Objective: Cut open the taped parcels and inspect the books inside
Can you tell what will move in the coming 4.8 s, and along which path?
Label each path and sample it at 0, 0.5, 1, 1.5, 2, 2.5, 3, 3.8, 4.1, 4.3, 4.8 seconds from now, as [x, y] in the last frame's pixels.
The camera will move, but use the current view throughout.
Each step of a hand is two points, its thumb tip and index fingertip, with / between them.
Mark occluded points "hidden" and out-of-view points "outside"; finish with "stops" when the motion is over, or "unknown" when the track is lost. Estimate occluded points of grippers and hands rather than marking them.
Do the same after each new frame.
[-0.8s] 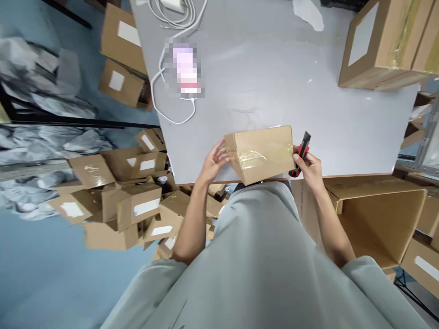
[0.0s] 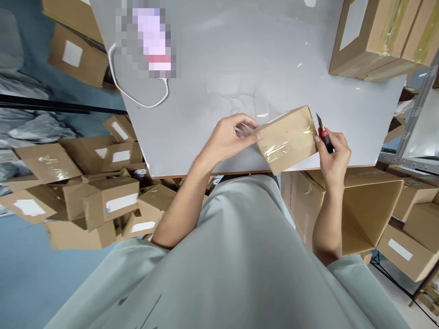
small taped cardboard box: [287, 140] [287, 138] [286, 137] [286, 140] [287, 144] [287, 140] [286, 140] [275, 141] stops
red and black utility knife: [324, 135] [281, 162] [271, 164] [274, 168] [277, 174] [312, 171] [324, 155] [310, 158] [304, 157] stops
left hand: [260, 136]/[257, 129] [261, 141]/[259, 133] [262, 141]/[259, 132] [261, 142]/[261, 135] [260, 141]/[262, 136] [259, 138]/[263, 130] [304, 133]/[306, 110] [296, 138]/[302, 122] [297, 138]/[305, 121] [298, 139]/[305, 121] [300, 143]/[302, 125]
right hand: [318, 137]/[318, 128] [283, 172]/[282, 145] [278, 174]/[272, 157] [275, 188]/[261, 160] [287, 192]/[274, 169] [311, 180]/[313, 163] [317, 149]/[316, 150] [307, 164]/[309, 149] [304, 164]/[306, 148] [303, 165]/[307, 148] [299, 172]/[310, 152]

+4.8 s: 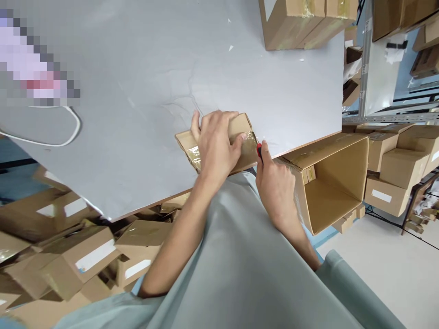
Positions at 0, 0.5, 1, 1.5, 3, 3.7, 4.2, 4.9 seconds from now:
small taped cardboard box: [221, 144] [221, 144] [229, 151] [234, 152] [242, 144] [239, 146] stops
red and black utility knife: [259, 151] [258, 148] [263, 155] [267, 159] hidden [232, 156] [229, 154] [283, 135]
left hand: [248, 135]/[243, 115] [247, 138]/[247, 117] [255, 139]/[248, 123] [258, 142]/[249, 124] [191, 136]/[204, 131] [221, 165]/[212, 148] [222, 166]/[213, 149] [218, 166]/[213, 149]
right hand: [260, 165]/[265, 140] [266, 167]/[266, 145] [269, 174]/[269, 149] [271, 172]/[271, 153] unknown

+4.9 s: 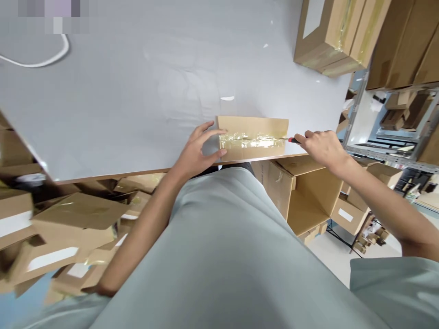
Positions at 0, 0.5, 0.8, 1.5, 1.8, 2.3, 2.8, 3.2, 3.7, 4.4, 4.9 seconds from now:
small taped cardboard box: [252, 139] [244, 139] [231, 142] [258, 135] [259, 135] [259, 133] [258, 134] [258, 136] [258, 137] [256, 138] [253, 137]
red and black utility knife: [294, 140] [313, 136] [276, 136] [295, 128] [292, 129] [262, 152] [247, 156] [240, 155] [237, 158] [252, 166] [244, 150]
left hand: [229, 150]/[226, 133] [213, 151]/[209, 133] [183, 150]/[176, 134] [230, 146]/[223, 109] [238, 143]/[230, 110] [238, 142]/[231, 112] [239, 143]/[232, 113] [227, 121]/[230, 118] [230, 120]/[230, 115] [231, 121]/[235, 120] [230, 119]/[234, 119]
right hand: [298, 144]/[297, 140] [307, 137]/[307, 139] [270, 138]/[267, 144] [291, 133]/[287, 127] [290, 136]/[290, 119] [262, 160]/[258, 144] [245, 165]/[245, 146] [236, 168]/[241, 141] [230, 173]/[235, 150] [271, 181]/[254, 160] [259, 155]/[245, 145]

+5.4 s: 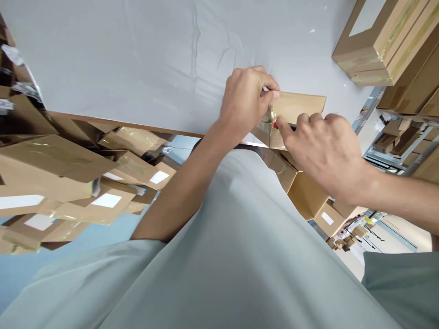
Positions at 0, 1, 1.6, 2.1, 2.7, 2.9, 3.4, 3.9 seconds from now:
small taped cardboard box: [289, 117] [294, 110] [275, 105] [251, 110] [246, 109] [247, 110] [243, 106] [244, 103]
red and black utility knife: [280, 126] [334, 119] [336, 126] [301, 130] [304, 125] [303, 126] [318, 128] [301, 127]
left hand: [275, 94]/[281, 101] [277, 135]/[275, 93] [282, 140]/[306, 93] [267, 142]/[286, 107] [266, 136]/[279, 105] [264, 137]/[279, 106] [264, 133]/[275, 99] [265, 113]/[274, 93]
right hand: [280, 138]/[276, 124] [323, 118]/[321, 125] [331, 124]/[321, 126] [303, 135]/[298, 135] [301, 134]/[300, 130] [301, 132]/[298, 131] [317, 132]/[313, 131] [299, 131]/[293, 127]

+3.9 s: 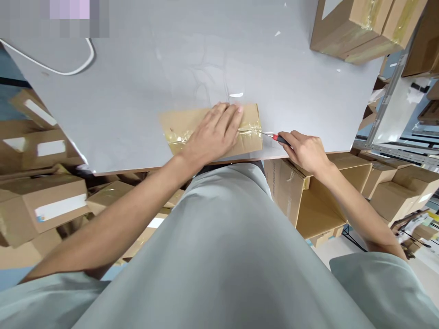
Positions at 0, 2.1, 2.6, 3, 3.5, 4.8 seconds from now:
small taped cardboard box: [213, 131] [210, 127] [230, 132] [228, 129] [231, 127] hidden
red and black utility knife: [279, 139] [283, 130] [283, 130] [283, 130] [280, 129] [275, 151]
left hand: [238, 134]/[244, 110] [179, 133]/[155, 107] [207, 128]/[207, 121] [181, 115]/[184, 119] [263, 113]/[278, 102] unknown

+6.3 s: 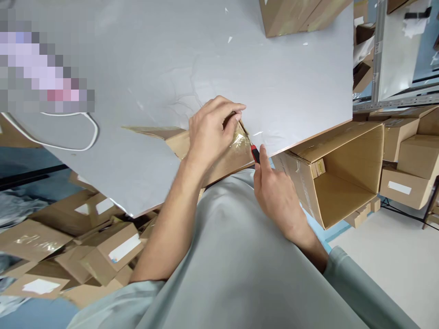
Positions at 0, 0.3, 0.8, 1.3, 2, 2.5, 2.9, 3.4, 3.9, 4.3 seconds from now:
small taped cardboard box: [214, 149] [213, 150] [218, 153] [218, 153] [219, 144] [221, 145] [193, 147] [194, 143] [191, 150] [189, 149]
red and black utility knife: [255, 153] [252, 150] [259, 157] [282, 134] [249, 146] stops
left hand: [239, 114]/[248, 112] [238, 114]/[249, 113] [242, 119]/[252, 117] [240, 114]/[247, 109] [190, 170]/[178, 154] [207, 173]/[194, 160] [199, 176]/[201, 147] [207, 172]/[216, 151] [204, 177]/[211, 169] [198, 174]/[206, 171]
right hand: [251, 166]/[259, 146] [253, 170]/[260, 146] [264, 172]/[267, 151] [278, 147]/[285, 135] [253, 135]/[264, 111] [237, 139]/[248, 108] [237, 138]/[239, 134] [225, 132]/[236, 129] [223, 139]/[234, 124] [212, 145]/[230, 109]

